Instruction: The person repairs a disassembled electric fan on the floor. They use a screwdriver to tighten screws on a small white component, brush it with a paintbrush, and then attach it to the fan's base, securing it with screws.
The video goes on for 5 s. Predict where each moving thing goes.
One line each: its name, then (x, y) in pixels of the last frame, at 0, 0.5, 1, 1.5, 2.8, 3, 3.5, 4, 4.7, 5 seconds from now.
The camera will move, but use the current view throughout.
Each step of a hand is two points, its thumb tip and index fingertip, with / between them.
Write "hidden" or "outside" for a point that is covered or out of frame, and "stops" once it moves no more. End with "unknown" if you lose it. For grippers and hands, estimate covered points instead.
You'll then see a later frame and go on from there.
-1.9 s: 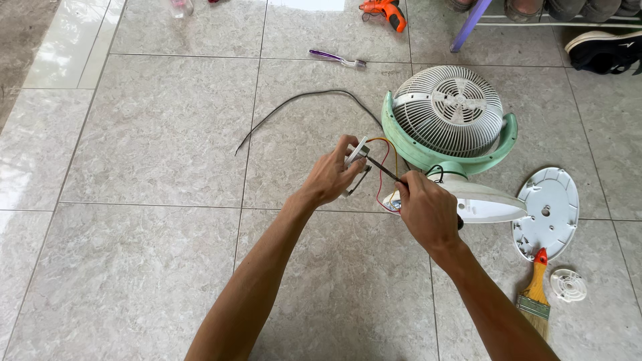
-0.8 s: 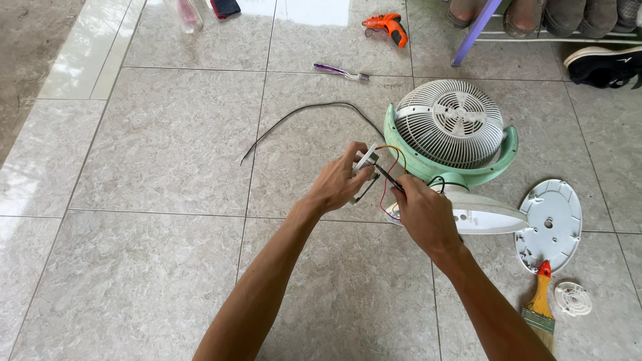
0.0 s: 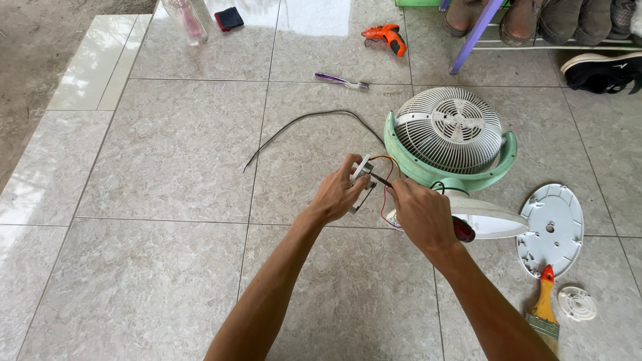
small motor on white mounting plate: (362, 176) (364, 177) (367, 174) (365, 176) (349, 174) (353, 174) (352, 174) (358, 171) (366, 174) (366, 177)
screwdriver with black and red handle: (425, 208) (428, 208) (429, 206) (403, 201) (387, 200) (411, 203) (388, 196) (399, 204) (400, 196) (409, 219)
left hand: (367, 177)/(364, 166) (370, 178)/(366, 164) (372, 177)/(368, 164) (367, 177)/(364, 165) (350, 178)/(345, 165) (355, 174)/(350, 163) (354, 176)/(349, 163) (361, 176)/(357, 164) (363, 168)/(361, 175) (360, 175)/(360, 178)
right hand: (391, 191)/(398, 192) (391, 191)/(404, 192) (391, 189)/(404, 186) (380, 193)/(391, 188) (364, 189)/(371, 185) (368, 184)/(379, 180) (365, 188)/(375, 183) (373, 185)/(377, 187) (376, 184)/(386, 186) (375, 188)/(380, 196)

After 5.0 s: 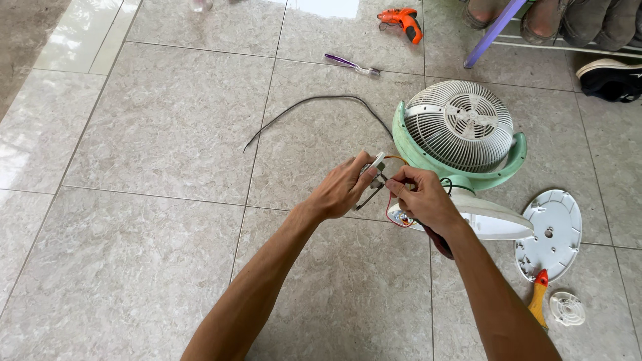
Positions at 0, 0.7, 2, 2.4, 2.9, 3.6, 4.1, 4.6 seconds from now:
small motor on white mounting plate: (375, 171) (344, 186) (340, 189) (348, 190) stops
screwdriver with black and red handle: (417, 219) (384, 228) (366, 235) (368, 234) (381, 229) stops
left hand: (373, 170)/(370, 172) (330, 165)/(348, 169) (328, 186)/(331, 173) (328, 184)/(324, 159) (340, 189)/(340, 160) (452, 217)/(468, 190) (526, 254)/(558, 239) (537, 299)/(562, 288)
right hand: (386, 184)/(390, 193) (370, 182)/(369, 180) (352, 191)/(351, 194) (357, 192)/(361, 189) (357, 199)/(358, 189) (495, 243)/(505, 224) (571, 290)/(586, 274) (595, 328)/(611, 317)

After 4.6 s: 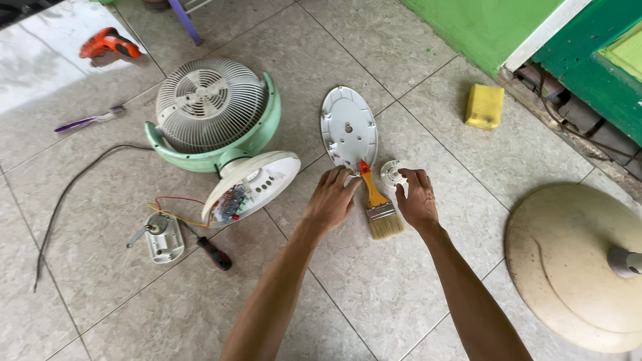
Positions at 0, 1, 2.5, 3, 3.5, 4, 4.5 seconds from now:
paintbrush with yellow and red handle: (377, 201) (377, 201) (381, 203) (398, 166) (406, 157) (404, 149) (379, 165)
small round white plastic disc: (393, 174) (383, 183) (348, 184) (353, 181) (353, 165) (340, 155) (333, 157)
left hand: (351, 200)/(359, 178) (381, 179)/(377, 174) (343, 181)/(341, 182) (349, 172)/(350, 172) (345, 166)/(345, 163) (329, 160)/(329, 151) (328, 153)/(333, 152)
right hand: (399, 186)/(401, 170) (393, 182)/(394, 174) (370, 216)/(390, 188) (380, 165)/(384, 156) (389, 150)/(397, 136) (387, 143)/(391, 131) (359, 162)/(361, 146)

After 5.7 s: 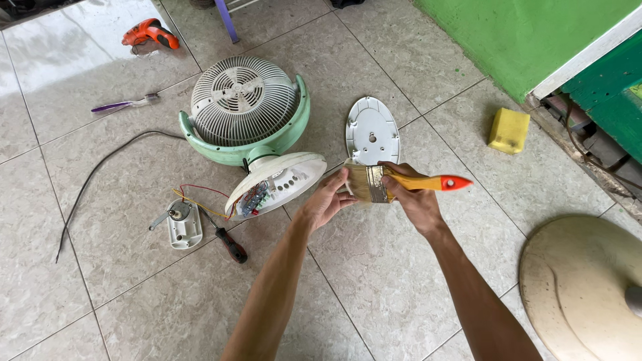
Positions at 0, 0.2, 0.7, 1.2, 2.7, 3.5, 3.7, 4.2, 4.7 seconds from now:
paintbrush with yellow and red handle: (403, 183) (409, 181) (405, 179) (408, 180) (417, 182) (420, 207) (415, 205) (429, 212) (429, 212)
small round white plastic disc: (349, 180) (353, 181) (353, 179) (357, 184) (379, 187) (372, 212) (368, 211) (334, 211) (319, 222)
left hand: (343, 171)/(351, 170) (351, 177)/(360, 173) (364, 201)/(354, 155) (363, 204)/(353, 142) (375, 206)/(378, 159) (367, 230)/(371, 192) (362, 228)/(364, 195) (334, 230)/(332, 192) (318, 243)/(323, 206)
right hand: (384, 180)/(383, 166) (392, 176)/(392, 163) (387, 174)/(390, 162) (389, 178)/(390, 165) (404, 175)/(406, 160) (414, 203)/(440, 195) (409, 202)/(436, 186) (359, 211)/(363, 199) (344, 213)/(346, 209)

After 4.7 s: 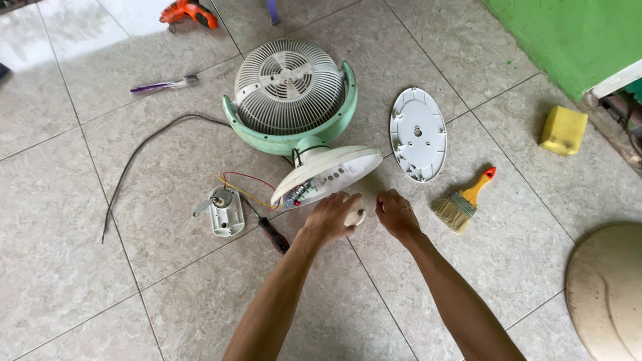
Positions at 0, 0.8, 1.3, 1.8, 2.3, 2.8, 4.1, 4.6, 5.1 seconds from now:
small round white plastic disc: (354, 212) (253, 202) (157, 217) (157, 232) (161, 231) (180, 233) (193, 238) (188, 243) (196, 238)
left hand: (352, 233)/(359, 197) (264, 223)/(259, 174) (137, 216)/(162, 203) (139, 231)/(170, 224) (142, 231)/(174, 221) (160, 231)/(183, 230) (182, 234)/(192, 231) (174, 237)/(185, 234) (185, 232)/(195, 228)
right hand: (378, 205)/(381, 201) (297, 200)/(302, 194) (193, 238)/(195, 232) (185, 236)/(187, 230) (188, 231)/(191, 227) (195, 228)/(198, 224) (200, 236)/(204, 232) stops

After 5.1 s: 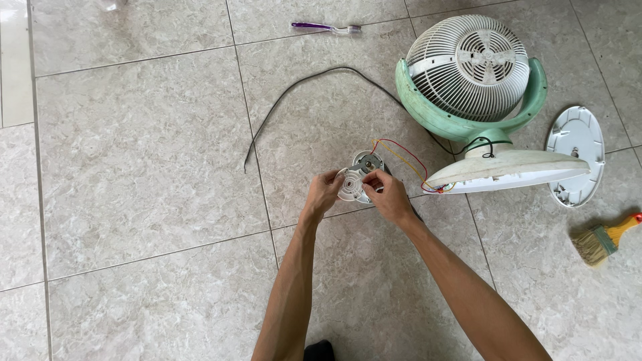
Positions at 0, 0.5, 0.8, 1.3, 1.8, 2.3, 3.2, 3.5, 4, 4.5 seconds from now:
small motor on white mounting plate: (367, 170) (366, 172) (367, 171) (359, 171) (321, 157) (321, 164) (322, 158) stops
small round white plastic disc: (349, 185) (350, 186) (352, 186) (349, 182) (339, 185) (329, 188) (319, 193) (318, 192) (325, 190) (329, 192)
left hand: (343, 176)/(347, 175) (344, 174)/(344, 175) (346, 172)/(344, 176) (347, 164)/(342, 168) (331, 187)/(333, 180) (335, 202)/(324, 194) (312, 215)/(313, 180) (334, 204)/(299, 189) (327, 197)/(321, 179) (326, 193)/(324, 180)
right hand: (364, 185)/(365, 182) (363, 185)/(364, 183) (363, 185)/(364, 182) (358, 184)/(359, 181) (355, 180)/(355, 179) (345, 190)/(345, 189) (343, 186)/(341, 187) (345, 186)/(344, 186) (342, 182)/(339, 181) (343, 177)/(339, 177)

